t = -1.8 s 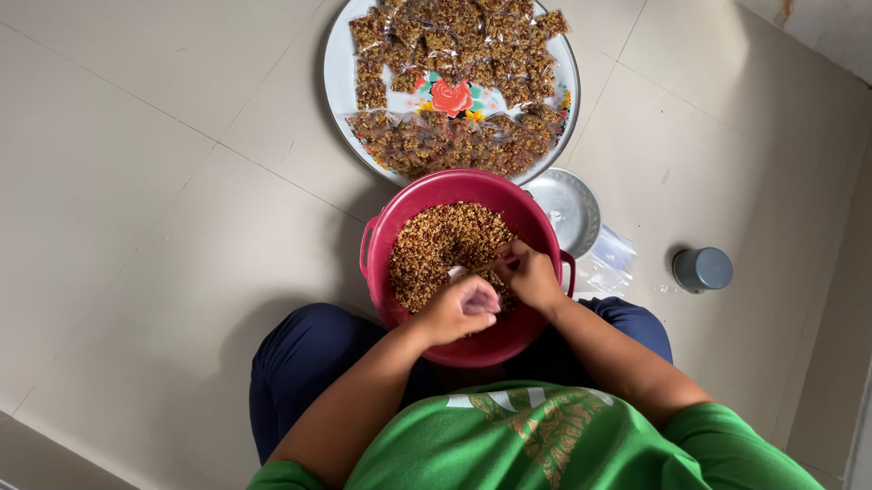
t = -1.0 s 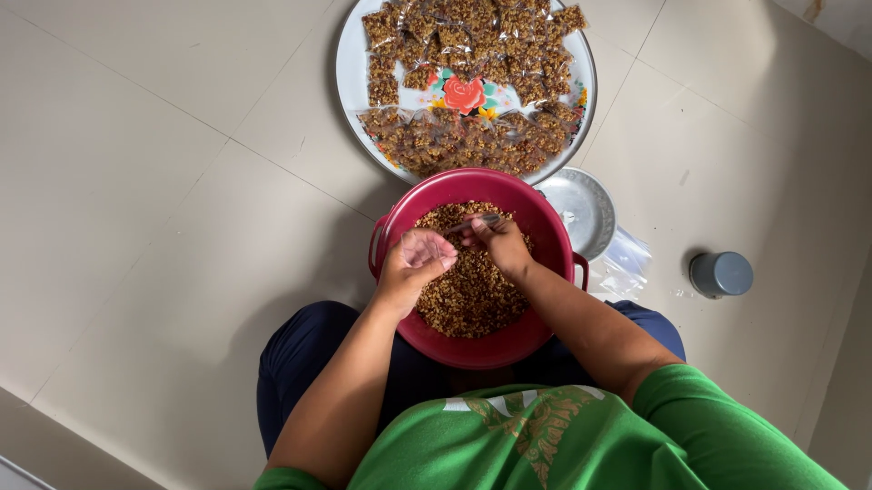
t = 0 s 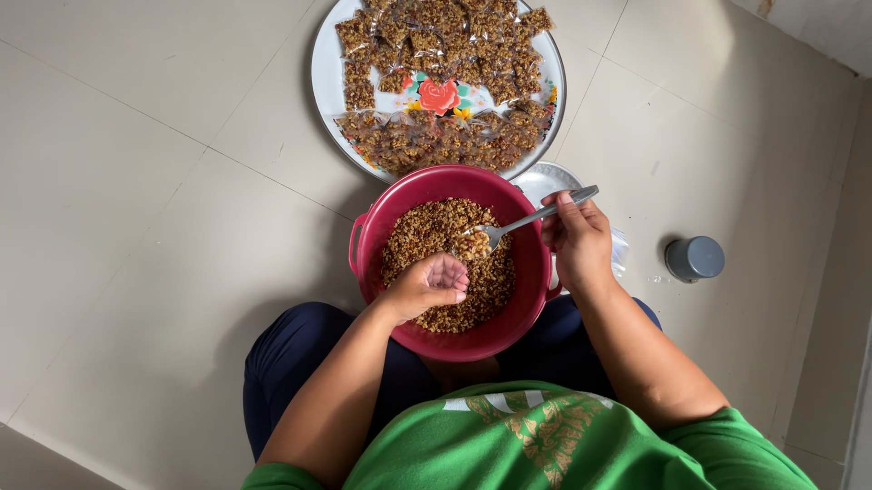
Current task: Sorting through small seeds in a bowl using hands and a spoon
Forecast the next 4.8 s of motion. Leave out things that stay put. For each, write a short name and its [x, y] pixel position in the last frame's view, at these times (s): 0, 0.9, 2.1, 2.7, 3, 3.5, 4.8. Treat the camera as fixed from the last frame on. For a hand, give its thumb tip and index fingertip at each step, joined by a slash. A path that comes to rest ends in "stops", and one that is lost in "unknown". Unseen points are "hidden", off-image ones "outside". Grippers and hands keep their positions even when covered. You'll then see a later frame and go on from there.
metal spoon: [529, 219] [527, 218] [518, 222] [492, 240] [496, 238] [498, 213] [542, 193]
small clear plastic bag: [447, 275] [452, 282] [457, 288] [457, 288] [455, 281] [423, 240] [444, 261]
left hand: [463, 296]/[463, 275] [467, 308]/[471, 282] [469, 317]/[476, 289] [457, 313]/[473, 277] [462, 295]/[471, 281] [430, 252]/[429, 234] [452, 277]/[454, 255]
right hand: [564, 193]/[546, 200] [554, 191]/[539, 200] [534, 200]/[520, 207] [504, 224]/[498, 237] [515, 228]/[509, 232] [514, 218]/[510, 211] [583, 163]/[563, 175]

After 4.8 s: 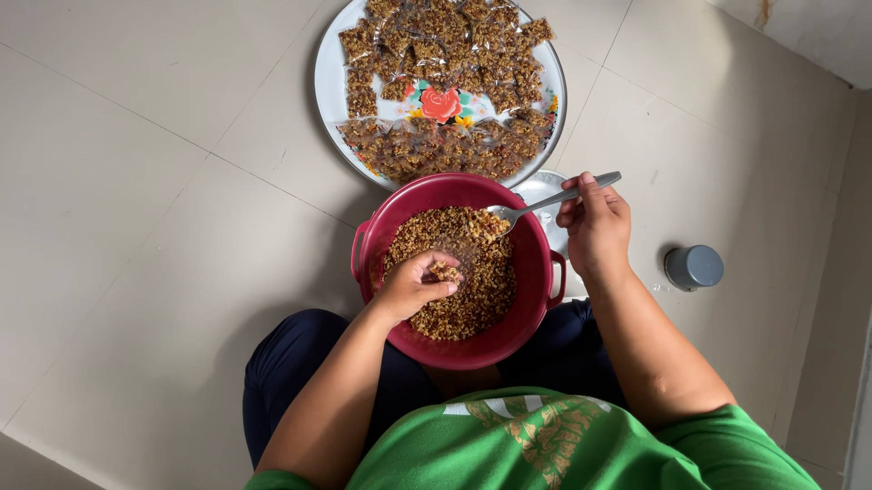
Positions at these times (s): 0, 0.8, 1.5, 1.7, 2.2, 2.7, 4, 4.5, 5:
metal spoon: [545, 203] [533, 208] [530, 212] [530, 213] [502, 245] [497, 246] [467, 277] [486, 265] [547, 226]
left hand: [455, 286]/[457, 263] [461, 297]/[466, 271] [461, 297]/[464, 272] [462, 295]/[465, 270] [464, 296]/[466, 269] [462, 293]/[464, 268] [422, 241]/[447, 234] [447, 268]/[455, 244] [455, 280]/[460, 254]
right hand: [586, 174]/[566, 185] [565, 176]/[547, 187] [558, 182]/[542, 192] [554, 186]/[538, 195] [521, 236]/[510, 239] [518, 239]/[507, 245] [479, 263]/[475, 270] [503, 243]/[494, 255] [587, 206]/[571, 212]

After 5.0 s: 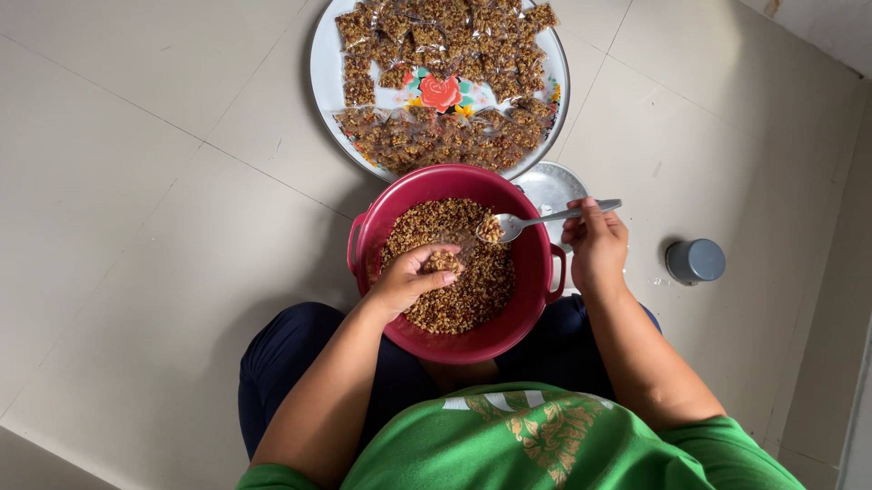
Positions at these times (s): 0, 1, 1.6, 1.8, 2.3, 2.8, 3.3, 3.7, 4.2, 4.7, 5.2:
metal spoon: [548, 219] [541, 219] [504, 247] [533, 237] [508, 287] [510, 303] stops
small clear plastic bag: [446, 260] [453, 264] [450, 266] [452, 262] [443, 260] [458, 268] [466, 272] [465, 278] [468, 271] [469, 276] [466, 283]
left hand: [453, 274]/[458, 248] [460, 283]/[464, 256] [461, 282]/[462, 263] [460, 280]/[463, 253] [450, 256]/[457, 241] [459, 265]/[462, 256] [462, 279]/[462, 272] [458, 275]/[457, 273] [464, 286]/[458, 271] [462, 271]/[464, 268] [460, 278]/[461, 277]
right hand: [589, 199]/[572, 205] [578, 204]/[559, 207] [535, 243]/[521, 240] [572, 240]/[555, 232] [520, 295]/[522, 286] [456, 271]/[459, 264] [468, 271]/[468, 269] [468, 268]/[469, 273] [484, 256]/[481, 259] [473, 269]/[471, 274] [465, 274]/[468, 281]

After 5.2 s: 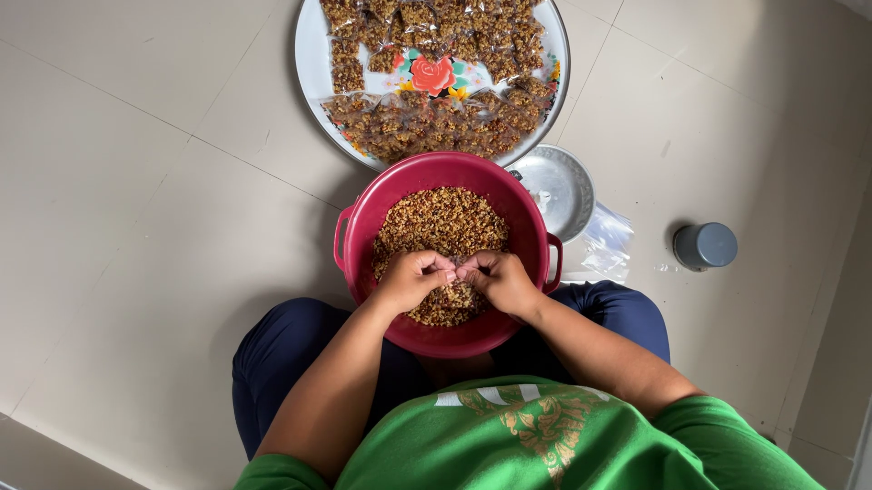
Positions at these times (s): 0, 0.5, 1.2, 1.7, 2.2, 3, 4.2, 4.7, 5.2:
small clear plastic bag: [459, 278] [459, 271] [459, 266] [461, 265] [459, 271] [474, 247] [511, 98] [520, 96] [520, 96]
left hand: [452, 272]/[454, 271] [466, 285]/[465, 267] [464, 280]/[463, 265] [461, 280]/[460, 264] [450, 268]/[450, 267] [427, 244]/[434, 240] [436, 246]/[452, 248] [443, 246]/[454, 247] [451, 257]/[453, 251]
right hand: [458, 269]/[461, 275] [467, 263]/[469, 267] [471, 257]/[470, 264] [473, 257]/[472, 266] [465, 269]/[467, 275] [493, 242]/[492, 241] [518, 106]/[510, 93] [598, 191]/[600, 176] [597, 242]/[603, 211]

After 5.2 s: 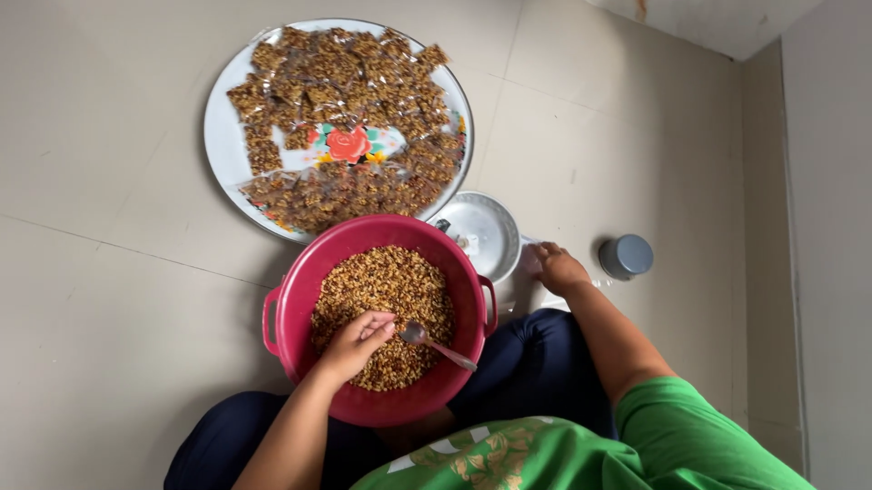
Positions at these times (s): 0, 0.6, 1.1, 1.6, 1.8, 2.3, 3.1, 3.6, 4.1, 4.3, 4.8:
small clear plastic bag: hidden [556, 269] [552, 254] [397, 295] [381, 308] [393, 306] [403, 335] [406, 337] [402, 335] [391, 338] [402, 347]
left hand: [394, 324]/[396, 316] [400, 336]/[394, 326] [399, 337]/[396, 326] [349, 305]/[365, 294] [358, 306]/[352, 295] [365, 311]/[365, 301] [404, 345]/[396, 332] [405, 343]/[401, 334] [398, 341]/[400, 331] [395, 345]/[396, 316] [405, 369]/[407, 323]
right hand: [535, 277]/[535, 247] [560, 289]/[570, 277] [566, 264]/[568, 265] [423, 313]/[435, 315] [403, 332]/[413, 331] [419, 314]/[412, 306] [409, 349]/[416, 343] [401, 359]/[414, 350] [401, 346]/[411, 345] stops

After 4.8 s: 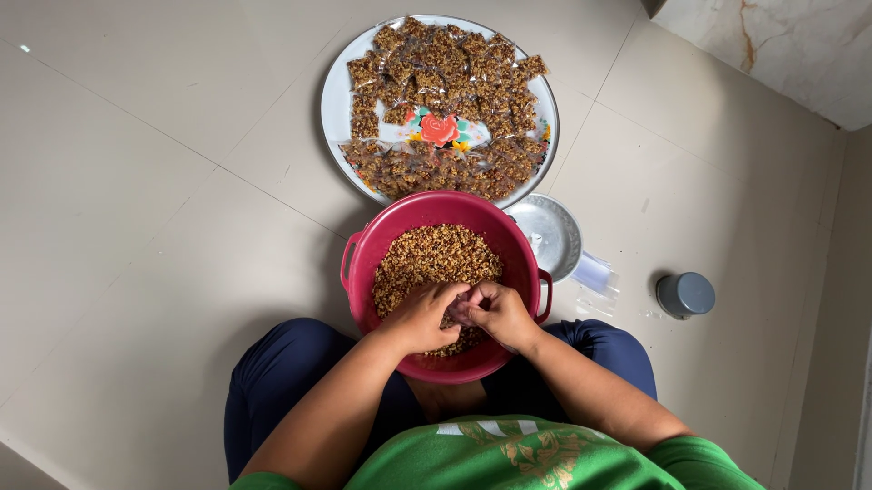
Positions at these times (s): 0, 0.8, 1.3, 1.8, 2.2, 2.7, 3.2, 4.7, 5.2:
metal spoon: hidden hidden hidden hidden hidden hidden [478, 321] [449, 300] [499, 260]
small clear plastic bag: [456, 310] [455, 306] [453, 312] [451, 313] [447, 302] [445, 297] [441, 277] [412, 259] [418, 264]
left hand: [459, 327]/[468, 287] [450, 318]/[460, 283] [447, 320]/[465, 283] [450, 331]/[466, 296] [452, 318]/[462, 280] [454, 310]/[460, 275] [452, 298]/[446, 259] [432, 271]/[417, 242] [430, 280]/[419, 247]
right hand: [456, 313]/[467, 313] [458, 299]/[456, 302] [449, 320]/[444, 318] [451, 328]/[453, 325] [458, 308]/[456, 306] [458, 310]/[451, 300] [479, 326]/[495, 305] [463, 298]/[464, 283] [524, 243]/[526, 243]

